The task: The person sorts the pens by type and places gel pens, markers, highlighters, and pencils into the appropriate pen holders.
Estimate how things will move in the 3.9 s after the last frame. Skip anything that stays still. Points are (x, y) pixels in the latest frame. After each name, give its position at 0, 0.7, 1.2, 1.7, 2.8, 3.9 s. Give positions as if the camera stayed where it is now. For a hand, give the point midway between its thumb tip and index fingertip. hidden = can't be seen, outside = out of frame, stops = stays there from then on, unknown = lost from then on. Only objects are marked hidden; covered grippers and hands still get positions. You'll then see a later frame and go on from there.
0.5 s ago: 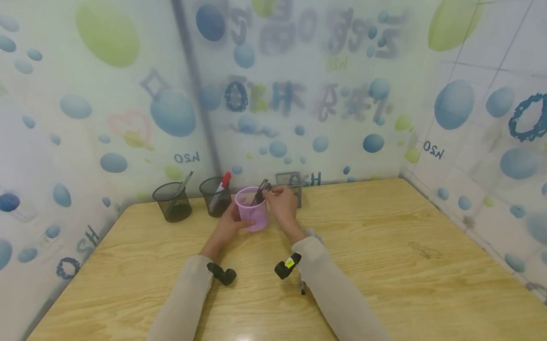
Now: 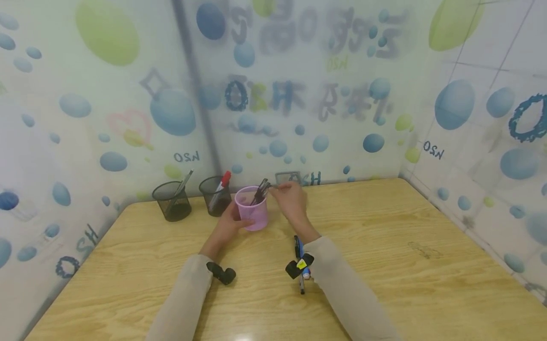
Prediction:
black gel pen: (299, 264) (299, 264) (299, 264) (292, 267) (290, 271) (281, 241)
right hand: (270, 188) (282, 216) (291, 235) (286, 244) (277, 259) (275, 226)

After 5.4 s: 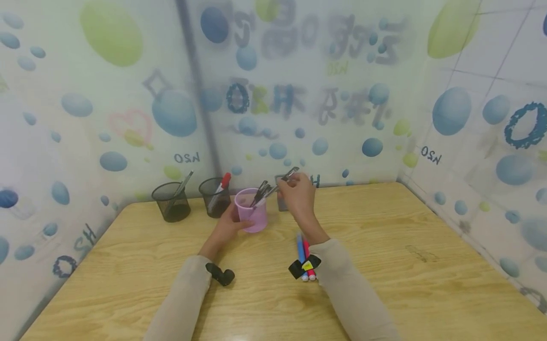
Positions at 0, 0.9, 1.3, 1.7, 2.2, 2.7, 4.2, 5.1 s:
purple round pen holder: (251, 211) (251, 211) (251, 210) (252, 209) (251, 210) (251, 210) (249, 199) (249, 195)
black gel pen: (276, 188) (265, 194) (265, 195) (264, 195) (261, 197) (261, 197) (258, 188) hidden
left hand: (244, 211) (245, 210) (245, 210) (244, 210) (245, 208) (245, 209) (243, 204) (269, 205)
right hand: (279, 179) (269, 187) (266, 190) (265, 190) (263, 189) (263, 192) (294, 238) (290, 247)

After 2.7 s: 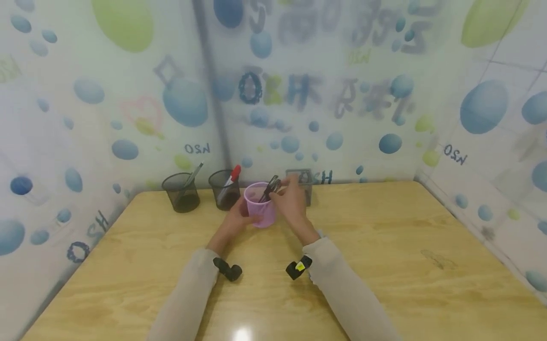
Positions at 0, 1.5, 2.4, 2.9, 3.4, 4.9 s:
purple round pen holder: (261, 206) (259, 194) (258, 189) stops
gray square mesh pen holder: (302, 182) (302, 182) (302, 182) (302, 182) (301, 179) (288, 201)
blue marker: (312, 265) (312, 265) (308, 255) (307, 255) (307, 257) (312, 212)
left hand: (254, 204) (252, 198) (278, 200) (286, 194) (288, 188) (278, 206)
right hand: (273, 187) (304, 237) (299, 245) (298, 247) (297, 248) (312, 202)

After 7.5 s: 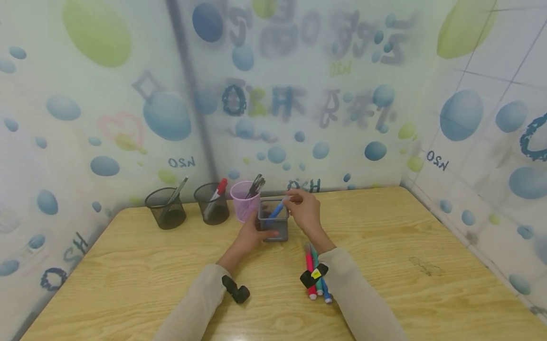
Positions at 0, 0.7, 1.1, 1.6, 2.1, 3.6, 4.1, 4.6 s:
pink-red marker: (310, 266) (310, 266) (310, 266) (310, 266) (308, 277) (299, 278) (301, 263) (306, 220)
right hand: (280, 197) (285, 200) (296, 219) (303, 245) (297, 255) (283, 263) (287, 242) (305, 202)

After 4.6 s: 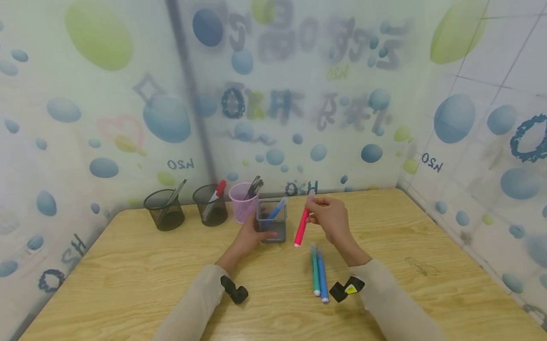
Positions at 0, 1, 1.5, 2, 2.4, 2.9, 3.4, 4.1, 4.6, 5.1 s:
pink-red marker: (303, 221) (284, 206) (277, 212) stops
green marker: (315, 270) (315, 270) (315, 270) (315, 270) (315, 270) (315, 270) (315, 270) (315, 270) (311, 272) (306, 275)
right hand: (303, 203) (289, 195) (280, 205) (276, 208) (277, 203) (277, 202) (290, 206) (309, 239) (308, 249) (296, 255)

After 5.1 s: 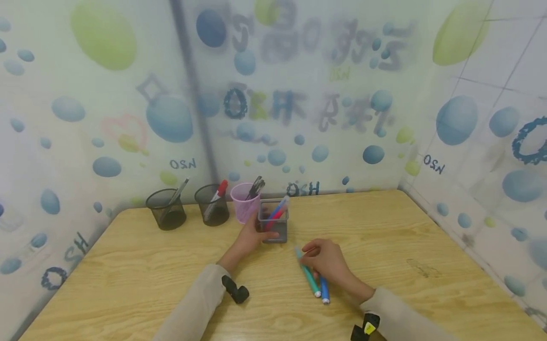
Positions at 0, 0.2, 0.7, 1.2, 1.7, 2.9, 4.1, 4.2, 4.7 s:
green marker: (309, 274) (308, 274) (307, 274) (308, 275) (307, 258) (298, 205) (280, 208) (279, 209) (274, 216)
right hand: (297, 256) (293, 257) (289, 259) (290, 260) (295, 241) (309, 189) (289, 199) (287, 200) (281, 207)

